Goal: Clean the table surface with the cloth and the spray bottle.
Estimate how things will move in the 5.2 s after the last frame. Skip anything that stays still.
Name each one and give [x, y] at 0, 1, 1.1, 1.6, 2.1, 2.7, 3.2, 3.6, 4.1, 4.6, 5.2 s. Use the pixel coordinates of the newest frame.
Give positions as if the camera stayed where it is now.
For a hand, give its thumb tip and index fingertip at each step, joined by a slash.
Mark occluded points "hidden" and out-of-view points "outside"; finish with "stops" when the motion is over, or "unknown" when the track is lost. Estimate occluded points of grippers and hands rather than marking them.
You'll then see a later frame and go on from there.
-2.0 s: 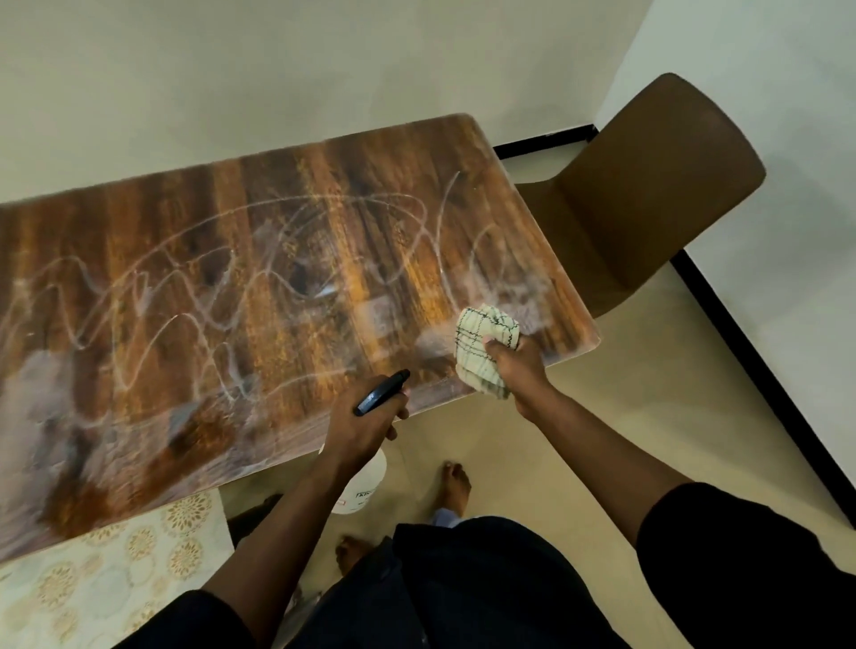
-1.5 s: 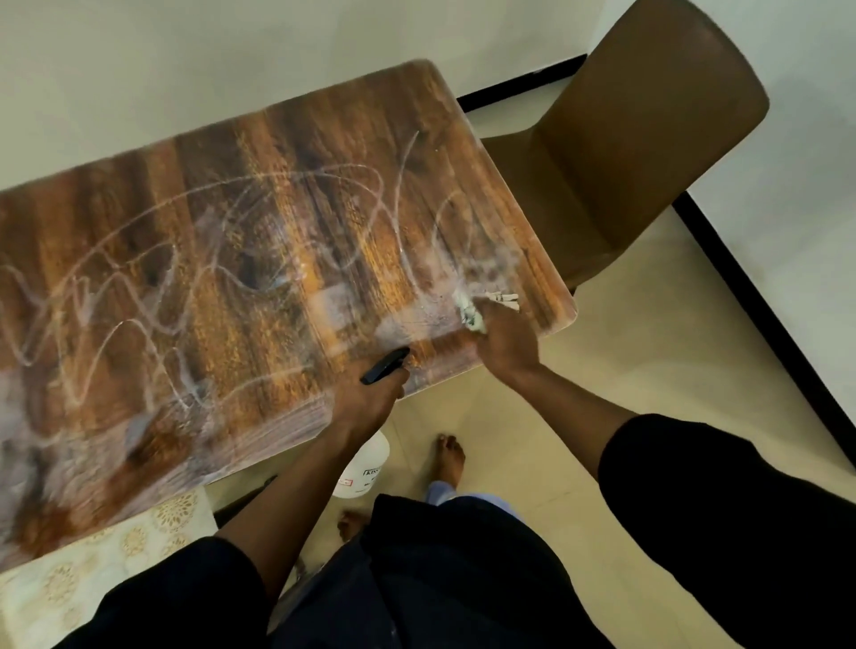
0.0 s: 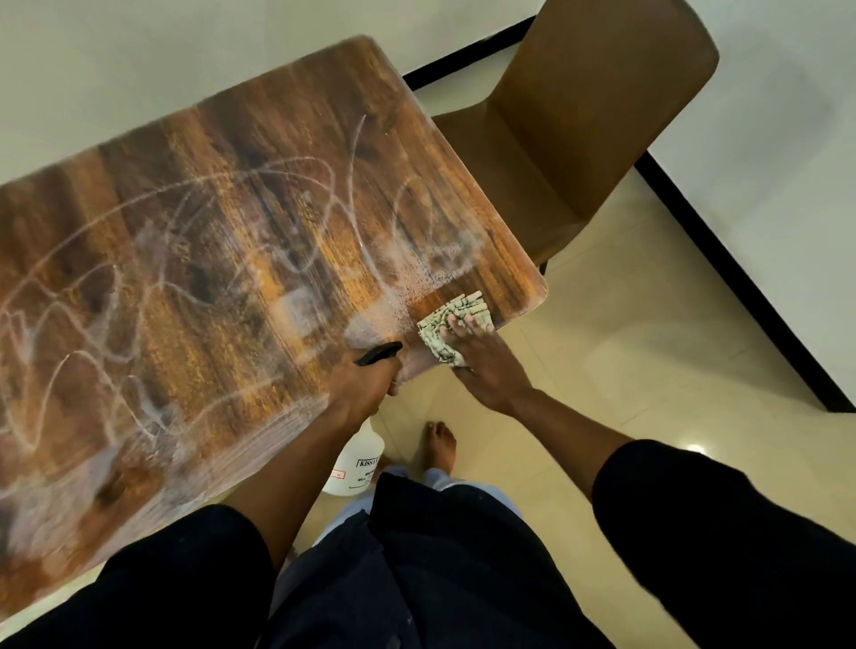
checkered cream cloth: [453, 325] [527, 297] [526, 296] [475, 308] [381, 357] [385, 356] [263, 435] [332, 387] [182, 491] [315, 406] [263, 463]
white spray bottle with black trigger: [356, 454] [357, 467] [355, 471] [333, 492] [309, 533] [258, 577] [196, 634] outside outside outside [195, 635]
left hand: [393, 365]/[399, 382] [398, 375]/[399, 389] [393, 378]/[396, 392] [366, 399]/[371, 408] [329, 432]/[335, 441] [276, 471]/[284, 480] [211, 518]/[220, 523] [192, 536]/[196, 554] [147, 570]/[160, 578] [191, 542]/[199, 548] [213, 518]/[222, 515]
right hand: [455, 364]/[446, 325] [509, 324]/[514, 292] [506, 321]/[513, 291] [463, 333]/[465, 303] [372, 399]/[364, 358] [366, 393]/[371, 349] [274, 475]/[253, 435] [313, 424]/[321, 380] [195, 536]/[167, 496] [313, 448]/[304, 401] [281, 508]/[253, 469]

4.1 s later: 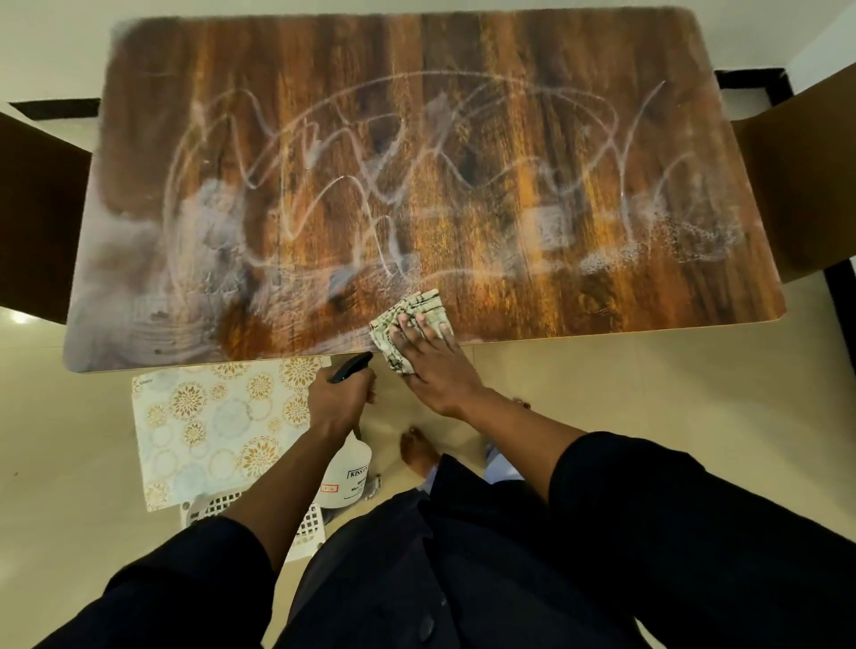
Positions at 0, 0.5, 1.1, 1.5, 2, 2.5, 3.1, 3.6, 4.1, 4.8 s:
checkered cream cloth: [409, 328] [546, 311] [484, 338] [668, 326] [585, 314] [654, 255] [555, 271] [613, 223] [604, 245] [640, 272]
white spray bottle with black trigger: [345, 468] [371, 454] [396, 447] [467, 425] [528, 396] [542, 385] [513, 332] [506, 299] [511, 299] [596, 299]
left hand: [368, 376]/[376, 388] [405, 373]/[407, 381] [435, 361]/[443, 363] [511, 351]/[513, 359] [564, 319]/[570, 330] [575, 309]/[585, 305] [544, 262]/[557, 258] [540, 235]/[557, 228] [553, 240]/[558, 250] [636, 240]/[641, 252]
right hand: [404, 371]/[396, 326] [524, 347]/[536, 303] [482, 384]/[474, 339] [645, 358]/[657, 319] [573, 355]/[567, 316] [634, 281]/[637, 251] [542, 314]/[536, 273] [580, 250]/[598, 215] [592, 279]/[594, 249] [622, 311]/[623, 271]

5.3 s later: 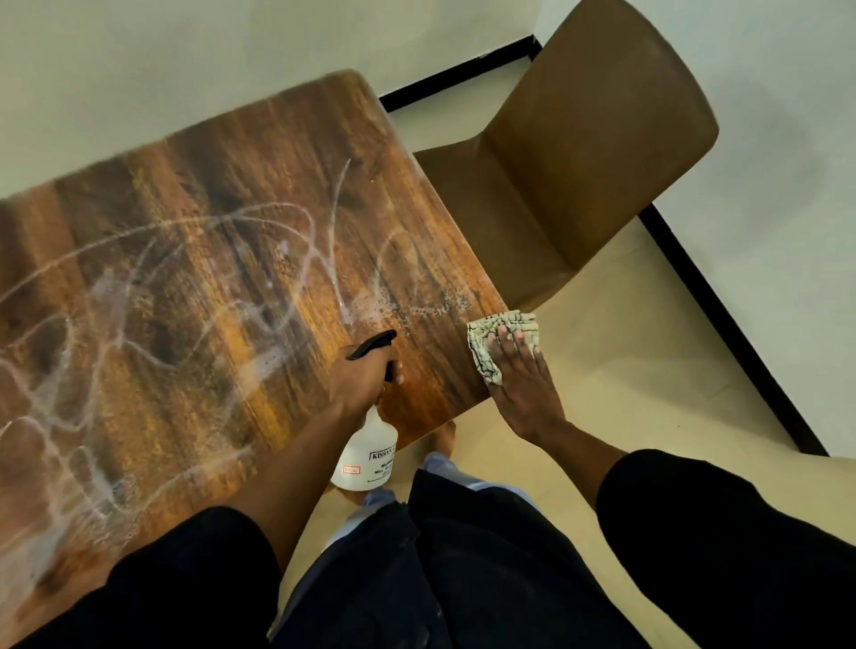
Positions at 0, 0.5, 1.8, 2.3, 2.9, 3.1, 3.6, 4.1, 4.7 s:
checkered cream cloth: [502, 341] [477, 282] [444, 285] [417, 304] [359, 360] [369, 302] [321, 314] [413, 259] [404, 311]
white spray bottle with black trigger: [365, 448] [365, 441] [358, 455] [356, 460] [328, 469] [308, 462] [281, 449] [262, 448] [295, 427]
left hand: [390, 357]/[397, 373] [381, 347]/[390, 349] [361, 362]/[369, 358] [355, 365]/[366, 365] [330, 371]/[331, 354] [315, 366]/[326, 376] [289, 357]/[300, 366] [278, 351]/[285, 364] [315, 335]/[319, 346]
right hand: [492, 379]/[494, 339] [470, 314]/[473, 272] [424, 322]/[428, 283] [421, 345]/[407, 306] [369, 408]/[345, 379] [377, 344]/[363, 308] [322, 363]/[314, 325] [397, 292]/[405, 256] [393, 346]/[396, 307]

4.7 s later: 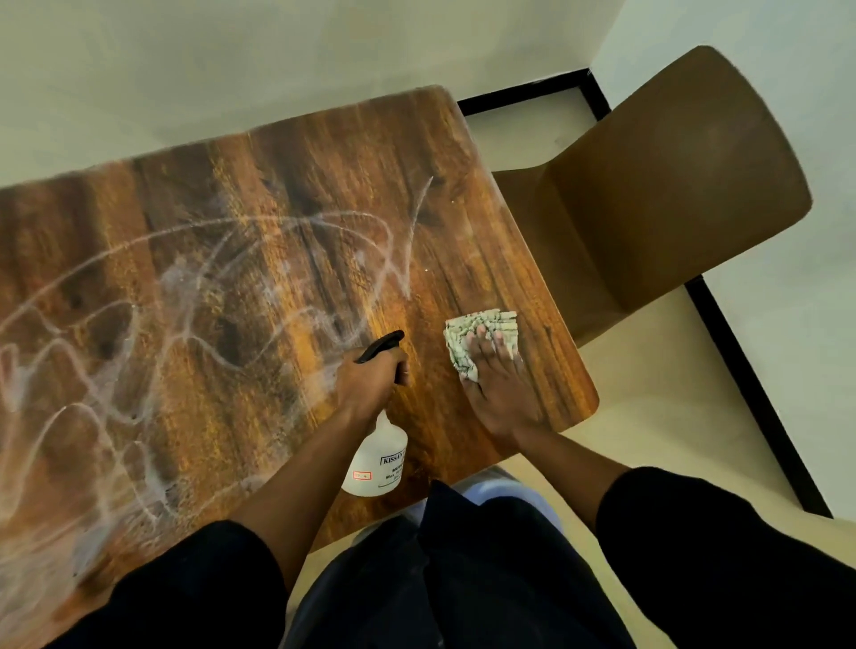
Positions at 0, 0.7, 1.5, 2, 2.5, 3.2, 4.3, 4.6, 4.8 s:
checkered cream cloth: [481, 340] [486, 186] [502, 219] [450, 112] [448, 110] [449, 117] [453, 90] [465, 138] [447, 177]
white spray bottle with black trigger: [376, 452] [436, 348] [454, 308] [448, 280] [433, 280] [446, 255] [411, 284] [418, 297] [427, 316]
left hand: [401, 358]/[407, 370] [439, 267]/[451, 272] [456, 234]/[467, 240] [442, 206]/[451, 207] [428, 204]/[437, 209] [433, 189]/[449, 165] [391, 204]/[392, 197] [402, 220]/[410, 221] [410, 233]/[405, 211]
right hand: [467, 374]/[472, 334] [472, 217]/[477, 179] [491, 251]/[495, 214] [438, 139]/[442, 108] [437, 141]/[439, 107] [436, 144]/[442, 109] [442, 112]/[451, 89] [455, 169]/[457, 132] [443, 212]/[437, 178]

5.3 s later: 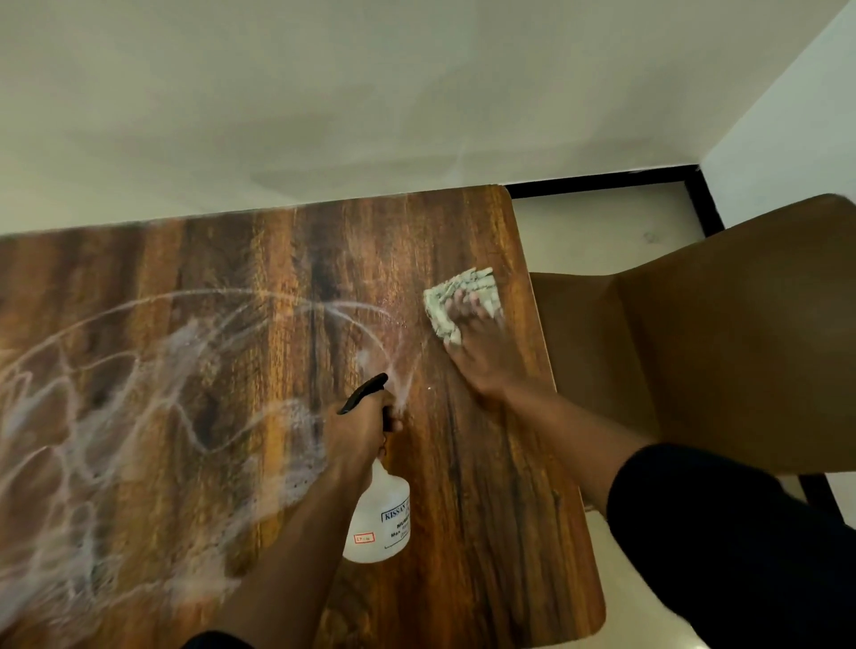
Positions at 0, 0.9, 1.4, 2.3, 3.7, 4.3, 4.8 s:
checkered cream cloth: [463, 302] [405, 311] [456, 316] [450, 281] [338, 203] [449, 198] [263, 225]
white spray bottle with black trigger: [377, 510] [336, 476] [303, 468] [306, 454] [273, 357] [264, 348] [213, 373]
left hand: [388, 399]/[388, 376] [353, 372]/[351, 346] [331, 368]/[332, 345] [329, 361]/[338, 365] [277, 268]/[273, 250] [264, 262]/[263, 247] [206, 282]/[208, 261]
right hand: [448, 340]/[451, 302] [383, 351]/[394, 309] [439, 353]/[452, 311] [428, 309]/[446, 273] [315, 227]/[330, 204] [427, 215]/[449, 191] [246, 257]/[257, 224]

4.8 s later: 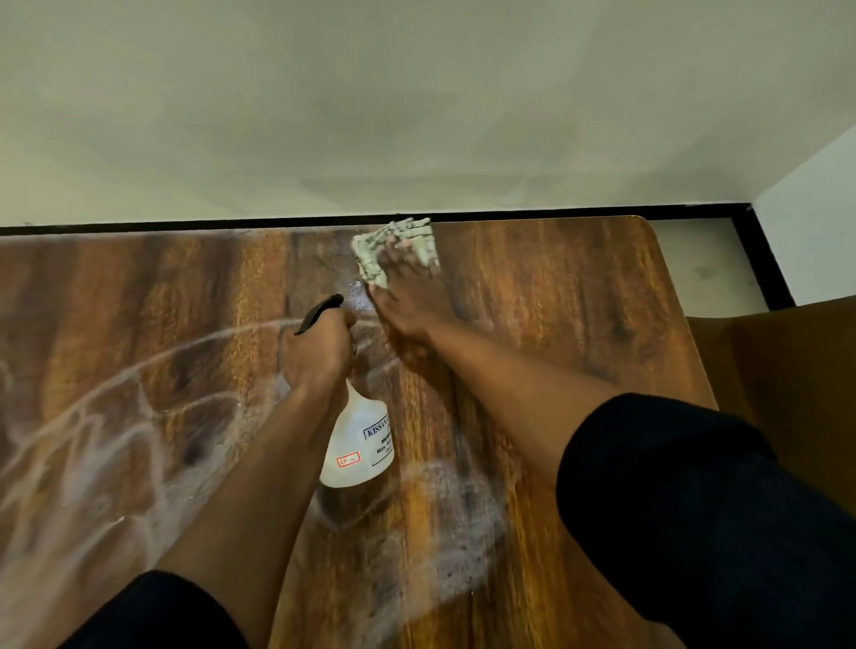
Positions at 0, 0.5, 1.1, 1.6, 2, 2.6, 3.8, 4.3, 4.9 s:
checkered cream cloth: [395, 249] [516, 256] [377, 292] [474, 256] [460, 248] [306, 235] [334, 274] [229, 326] [319, 283]
white spray bottle with black trigger: [357, 434] [363, 446] [365, 488] [336, 490] [275, 467] [188, 461] [137, 498] [138, 556] [99, 560]
left hand: [353, 320]/[350, 293] [370, 333]/[365, 299] [360, 365]/[355, 338] [321, 367]/[308, 330] [266, 349]/[256, 317] [192, 344]/[183, 318] [133, 373]/[124, 336] [136, 418]/[132, 405] [93, 420]/[81, 395]
right hand: [375, 285]/[383, 247] [498, 281]/[511, 249] [363, 339]/[364, 291] [456, 287]/[465, 249] [432, 270]/[450, 239] [289, 264]/[302, 228] [315, 303]/[333, 267] [213, 375]/[216, 330] [283, 309]/[304, 274]

